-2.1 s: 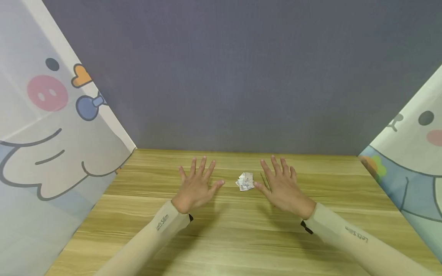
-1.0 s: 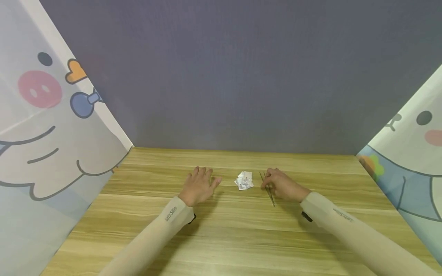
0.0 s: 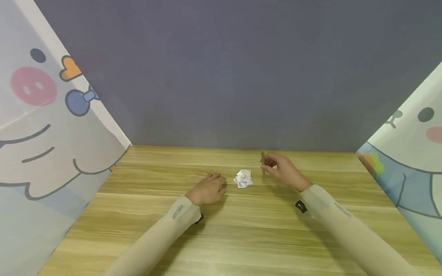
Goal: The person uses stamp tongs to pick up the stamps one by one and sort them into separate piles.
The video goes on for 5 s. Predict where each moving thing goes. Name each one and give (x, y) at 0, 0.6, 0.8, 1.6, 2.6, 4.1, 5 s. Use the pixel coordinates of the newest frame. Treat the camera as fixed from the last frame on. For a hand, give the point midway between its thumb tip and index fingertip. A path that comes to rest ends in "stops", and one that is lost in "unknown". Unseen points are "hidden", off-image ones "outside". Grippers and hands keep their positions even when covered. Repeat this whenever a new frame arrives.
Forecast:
metal stamp tongs: (263, 164) (265, 169) (264, 165) (259, 161) (287, 155) (258, 164) (255, 166)
left hand: (226, 188) (248, 194) stops
right hand: (263, 168) (263, 172) (262, 167) (258, 163) (286, 158) (254, 169) (252, 170)

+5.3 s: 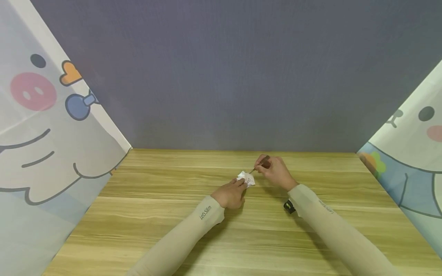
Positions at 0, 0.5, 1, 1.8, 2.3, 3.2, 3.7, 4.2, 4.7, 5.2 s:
metal stamp tongs: (260, 165) (281, 149) (289, 153) (289, 160) (275, 162) (253, 163) (254, 162) (255, 163) (261, 156) (261, 155)
small white printed stamp: (249, 179) (264, 162) (274, 165) (274, 175) stops
small white printed stamp: hidden hidden hidden hidden hidden hidden hidden (246, 177) (249, 169) (247, 166)
right hand: (256, 169) (276, 152) (287, 156) (288, 163) (271, 166) (249, 167) (251, 166) (252, 167) (257, 159) (256, 157)

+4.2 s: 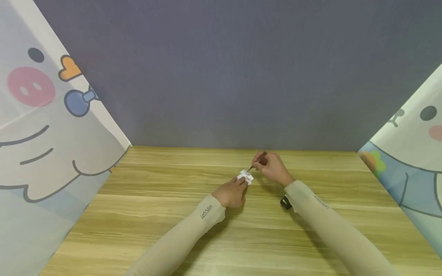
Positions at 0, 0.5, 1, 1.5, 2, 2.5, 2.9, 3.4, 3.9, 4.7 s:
metal stamp tongs: (257, 162) (263, 155) (264, 153) (246, 154) (220, 158) (202, 160) (203, 161) (220, 155) (251, 158) (253, 166)
small white printed stamp: (247, 176) (251, 167) (250, 166) (233, 169) (209, 172) (193, 173) stops
left hand: (247, 194) (247, 193) (240, 187) (219, 181) (199, 180) (194, 183) (193, 187) stops
right hand: (253, 166) (259, 157) (258, 156) (241, 158) (215, 160) (199, 162) (198, 164) (217, 157) (249, 162) (251, 169)

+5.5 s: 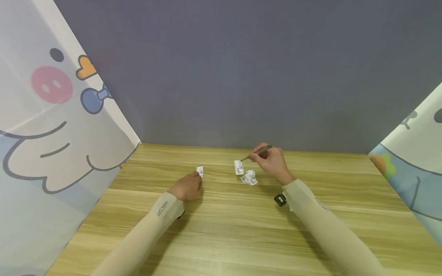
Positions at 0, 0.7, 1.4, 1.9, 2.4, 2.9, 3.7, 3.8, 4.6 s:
metal stamp tongs: (256, 153) (233, 155) (214, 153) (205, 158) (214, 153) (242, 144) (263, 164) stops
small white printed stamp: (239, 167) (219, 169) (203, 168) (196, 172) stops
left hand: (200, 188) (196, 185) (191, 179) (195, 184) (195, 187) (196, 183) (193, 186) stops
right hand: (252, 156) (228, 158) (209, 157) (201, 161) (209, 155) (237, 147) (261, 168) stops

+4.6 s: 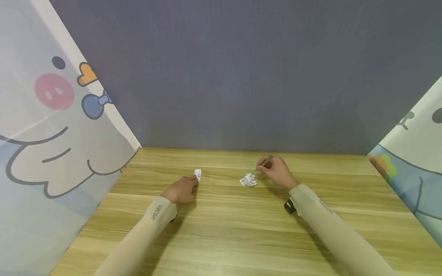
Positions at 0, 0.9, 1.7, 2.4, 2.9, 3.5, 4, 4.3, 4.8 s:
metal stamp tongs: (262, 164) (259, 165) (255, 168) (259, 154) (245, 154) (216, 156) (205, 159) (206, 159) (226, 153)
small white printed stamp: hidden hidden (249, 186) (246, 170) (231, 168) (206, 171) (197, 174) stops
left hand: (192, 191) (192, 190) (192, 191) (193, 190) (194, 182) (192, 179) (194, 183) (195, 187) (195, 188)
right hand: (258, 170) (257, 167) (254, 170) (255, 157) (240, 156) (211, 158) (200, 160) (201, 161) (221, 155)

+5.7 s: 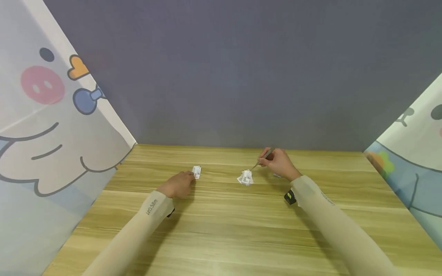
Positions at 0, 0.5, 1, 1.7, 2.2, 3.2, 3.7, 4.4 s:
metal stamp tongs: (262, 159) (260, 161) (264, 151) (246, 145) (219, 152) (222, 154) (253, 155) (261, 158)
small white printed stamp: (247, 176) (247, 176) (248, 167) (227, 158) (205, 167) (197, 172) stops
right hand: (260, 163) (258, 165) (260, 155) (240, 147) (213, 154) (218, 157) (250, 158) (257, 162)

